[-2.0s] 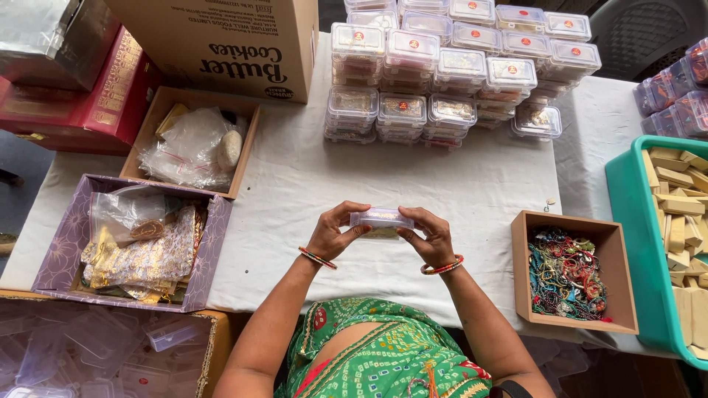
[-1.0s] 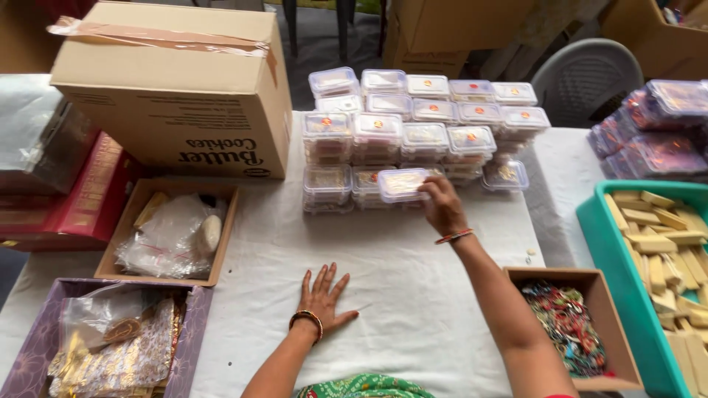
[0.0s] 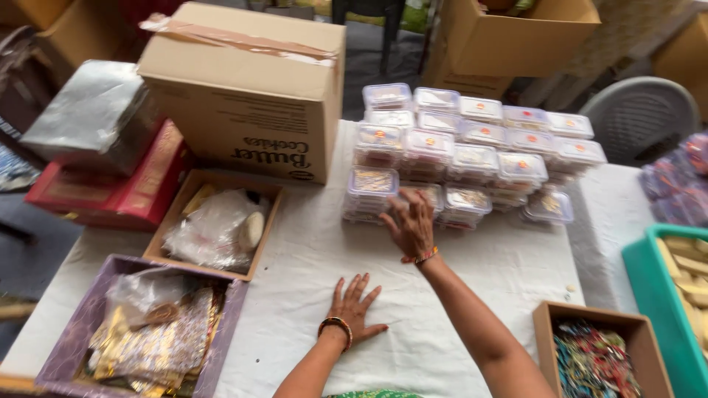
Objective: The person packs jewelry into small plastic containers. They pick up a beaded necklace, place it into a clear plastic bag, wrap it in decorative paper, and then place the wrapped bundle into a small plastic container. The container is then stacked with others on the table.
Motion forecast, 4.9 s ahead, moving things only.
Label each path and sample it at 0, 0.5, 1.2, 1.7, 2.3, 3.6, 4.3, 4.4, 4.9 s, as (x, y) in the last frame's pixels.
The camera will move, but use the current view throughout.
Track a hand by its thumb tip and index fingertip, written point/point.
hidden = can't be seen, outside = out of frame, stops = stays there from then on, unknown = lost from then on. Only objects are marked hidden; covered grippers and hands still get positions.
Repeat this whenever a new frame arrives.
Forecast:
pale green beaded necklace: hidden hidden hidden hidden (606, 311) (410, 262) (381, 277) stops
left hand: (387, 327)/(379, 285) (383, 325)/(376, 285) (379, 327)/(368, 286) (379, 324)/(368, 284) (377, 324)/(367, 284) (360, 235)/(366, 244) (347, 266)/(339, 269) (348, 269)/(339, 267) (373, 293)/(371, 263)
right hand: (383, 216)/(390, 196) (559, 292)/(576, 282) (568, 336)/(578, 330) (563, 341)/(575, 330) (625, 315)/(628, 314) (461, 283)/(457, 271) (415, 291)/(418, 289) (416, 289)/(419, 287) (377, 308)/(384, 275)

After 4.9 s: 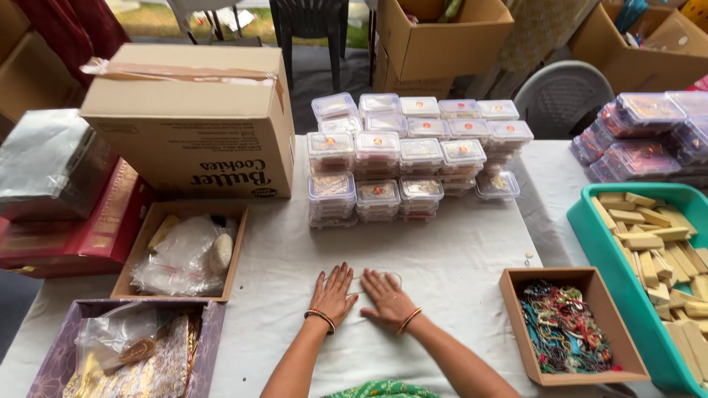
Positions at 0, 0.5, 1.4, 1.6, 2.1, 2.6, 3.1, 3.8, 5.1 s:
pale green beaded necklace: (361, 283) (370, 282) (366, 282) (366, 283) (368, 283) (368, 283) (372, 281) (372, 278) (379, 283)
left hand: (356, 297)/(351, 269) (357, 295)/(348, 266) (341, 291)/(333, 286) (346, 298)/(343, 282) (343, 297)/(342, 284) (344, 298)/(343, 284) (343, 298)/(342, 284) (342, 298)/(348, 282) (347, 276)/(344, 276)
right hand: (361, 311)/(364, 278) (392, 296)/(396, 267) (391, 278)/(396, 260) (357, 295)/(357, 267) (389, 292)/(394, 263) (380, 289)/(392, 258) (400, 298)/(405, 268) (356, 308)/(359, 276) (413, 279)/(413, 274)

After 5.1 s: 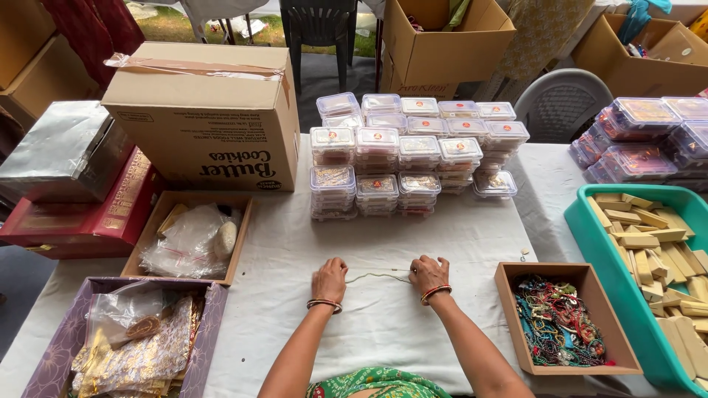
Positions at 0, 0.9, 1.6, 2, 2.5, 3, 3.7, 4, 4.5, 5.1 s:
pale green beaded necklace: (378, 275) (369, 253) (370, 265) (370, 271) (366, 252) (382, 260) (364, 253) (377, 254) (367, 240) (367, 257)
left hand: (347, 268)/(344, 268) (373, 245)/(376, 243) (373, 248)/(379, 246) (370, 254)/(368, 257) (365, 239)/(371, 242) (377, 261)/(378, 259) (363, 258)/(362, 246) (375, 259)/(376, 257) (368, 248)/(369, 236) (367, 262)/(369, 260)
right hand: (412, 273)/(411, 268) (366, 266)/(364, 262) (378, 254)/(370, 259) (373, 263)/(372, 264) (379, 255)/(373, 264) (386, 251)/(383, 251) (369, 266)/(367, 263) (386, 250)/(385, 248) (374, 256)/(378, 253) (372, 262)/(372, 249)

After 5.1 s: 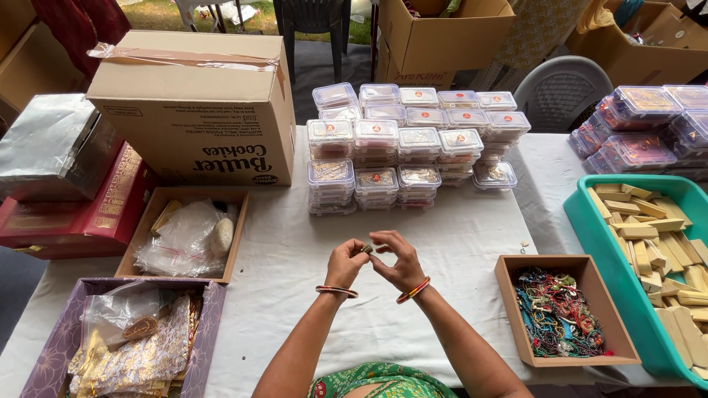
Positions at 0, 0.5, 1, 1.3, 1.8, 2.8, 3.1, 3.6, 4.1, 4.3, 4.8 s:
pale green beaded necklace: (366, 250) (370, 254) (373, 255) (374, 253) (376, 254) (350, 271) (369, 269) (371, 274) (374, 275) (389, 276) (392, 281)
small clear plastic bag: hidden hidden hidden hidden hidden hidden hidden hidden (330, 204) (365, 222) (355, 258)
left hand: (367, 255)/(368, 253) (369, 254)/(369, 256) (372, 258)/(372, 257) (373, 254)/(371, 251) (376, 256)/(373, 252) (310, 266)/(304, 256) (215, 238)/(215, 225) (209, 233)/(209, 225) (326, 228)/(331, 214) (357, 244)/(355, 226) (354, 276)/(357, 271)
right hand: (372, 255)/(372, 242) (372, 258)/(372, 250) (374, 260)/(382, 255) (378, 256)/(384, 252) (381, 256)/(387, 254) (355, 269)/(354, 266) (372, 262)/(373, 259) (375, 265)/(376, 262) (377, 270)/(379, 267) (393, 271)/(396, 269) (395, 276)/(396, 272)

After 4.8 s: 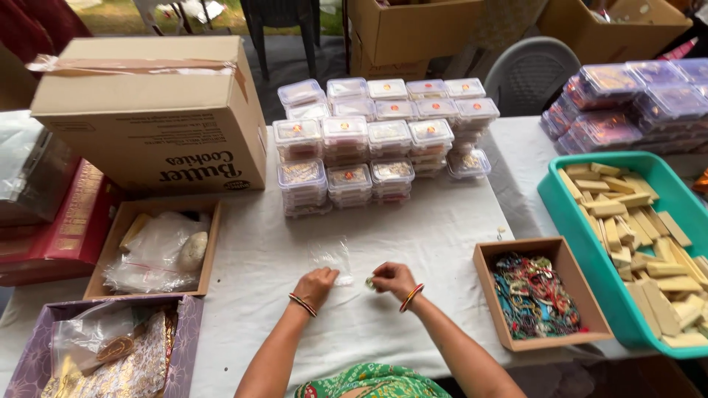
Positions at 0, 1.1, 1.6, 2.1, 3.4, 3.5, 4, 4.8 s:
pale green beaded necklace: (371, 283) (361, 290) hidden hidden (349, 264) (349, 264) (344, 261) (349, 254)
small clear plastic bag: (333, 263) (347, 264) (339, 261) (358, 259) (358, 250) (357, 249) (366, 242) (366, 239)
left hand: (333, 281)/(336, 276) (340, 267)/(348, 263) (345, 274)/(358, 267) (361, 271)/(359, 254) (343, 254)/(342, 250) (343, 253)/(342, 248) (345, 245)/(344, 241) (350, 251)/(346, 238)
right hand: (373, 278)/(374, 274) (362, 286)/(360, 283) (359, 284)/(360, 286) (361, 271)/(361, 265) (378, 253)/(378, 245) (385, 248)/(383, 240) (397, 236)/(389, 225) (391, 235)/(392, 222)

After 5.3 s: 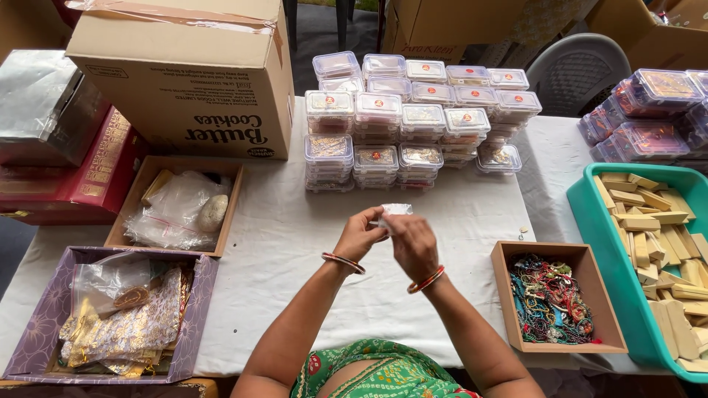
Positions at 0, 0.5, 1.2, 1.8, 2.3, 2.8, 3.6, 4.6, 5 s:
pale green beaded necklace: hidden hidden (380, 248) (376, 266) (376, 264) (377, 264) (378, 262) (416, 269) (403, 274)
small clear plastic bag: (394, 213) (390, 221) (383, 245) (379, 263) (377, 263) (378, 261) (379, 260) (417, 268) (405, 272)
gold and silver patterned pouch: hidden hidden hidden hidden hidden hidden hidden (348, 227) (333, 230)
right hand: (395, 226)/(390, 212) (401, 229)/(408, 211) (392, 242)/(396, 230) (388, 259)/(392, 249) (388, 257)/(392, 247) (388, 258)/(391, 248) (390, 257)/(392, 247) (427, 265)/(432, 257) (415, 270)/(424, 258)

